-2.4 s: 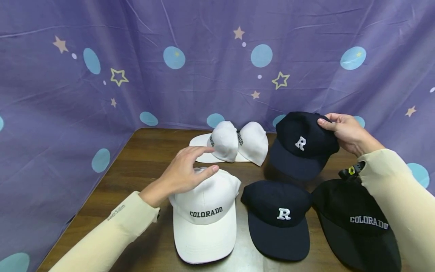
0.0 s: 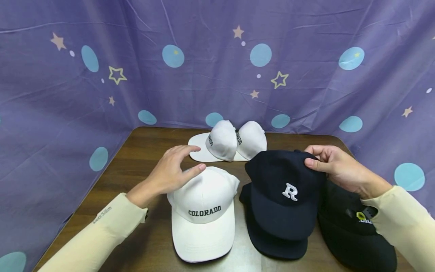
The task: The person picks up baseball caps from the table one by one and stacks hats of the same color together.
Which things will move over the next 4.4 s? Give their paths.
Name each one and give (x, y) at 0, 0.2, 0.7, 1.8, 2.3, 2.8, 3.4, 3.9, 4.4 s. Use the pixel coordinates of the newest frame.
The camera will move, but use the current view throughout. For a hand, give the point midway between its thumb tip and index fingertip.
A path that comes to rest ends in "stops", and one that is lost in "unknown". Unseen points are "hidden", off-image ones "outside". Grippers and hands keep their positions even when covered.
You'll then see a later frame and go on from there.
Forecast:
navy baseball cap with white R: (285, 193) (283, 198) (280, 204) (278, 220) (277, 221) (275, 218) (274, 218) (277, 218) (278, 218)
right hand: (298, 164) (296, 173) (292, 182) (285, 190) (289, 202) (278, 190) (266, 205) (268, 205) (271, 204)

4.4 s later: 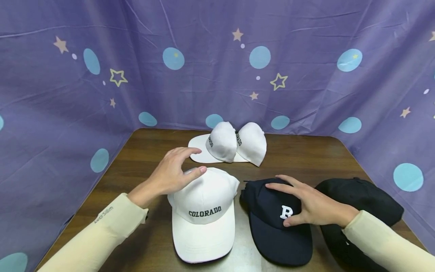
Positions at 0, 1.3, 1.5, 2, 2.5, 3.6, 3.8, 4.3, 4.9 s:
white COLORADO baseball cap: (217, 144) (217, 144) (217, 144) (217, 144) (217, 144) (224, 146) (222, 146) (210, 152) (197, 157)
left hand: (198, 160) (205, 145) (208, 141) (218, 135) (225, 134) (228, 143) (225, 145) (212, 153) (204, 146)
right hand: (271, 204) (289, 171) (290, 170) (294, 170) stops

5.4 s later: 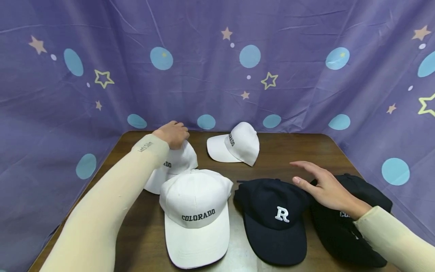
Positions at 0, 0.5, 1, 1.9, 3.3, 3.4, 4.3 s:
white COLORADO baseball cap: (174, 162) (164, 161) (166, 153) (180, 132) (188, 162) (188, 165) (188, 189)
left hand: (180, 141) (170, 138) (170, 131) (177, 101) (200, 119) (200, 123) (202, 151)

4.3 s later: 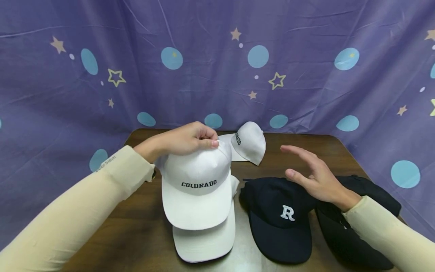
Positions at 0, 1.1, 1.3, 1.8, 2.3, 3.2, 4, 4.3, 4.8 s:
white COLORADO baseball cap: (196, 183) (201, 197) (201, 203) (201, 208) (203, 216) (203, 211) stops
left hand: (210, 148) (218, 168) (217, 172) (216, 179) (211, 179) (212, 175) (209, 170) (208, 169) (205, 166)

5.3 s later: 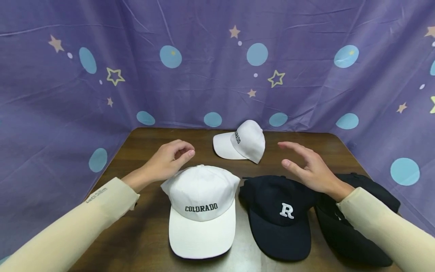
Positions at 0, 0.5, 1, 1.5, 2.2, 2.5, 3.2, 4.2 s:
left hand: (190, 153) (181, 153) (175, 158) (170, 161) (167, 164) stops
right hand: (276, 154) (269, 149) (262, 141) (255, 137) (253, 134) (254, 135) (254, 135) (255, 127)

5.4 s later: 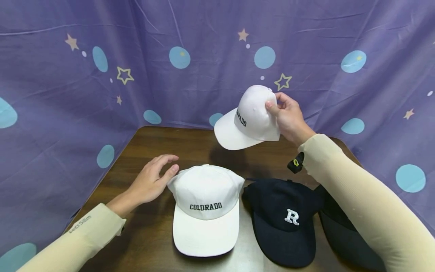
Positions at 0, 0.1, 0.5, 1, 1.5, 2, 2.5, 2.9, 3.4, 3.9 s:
white COLORADO baseball cap: hidden (248, 120) (242, 124) (229, 137) (219, 156) (210, 174) (206, 192) (205, 200) (206, 212) (207, 215)

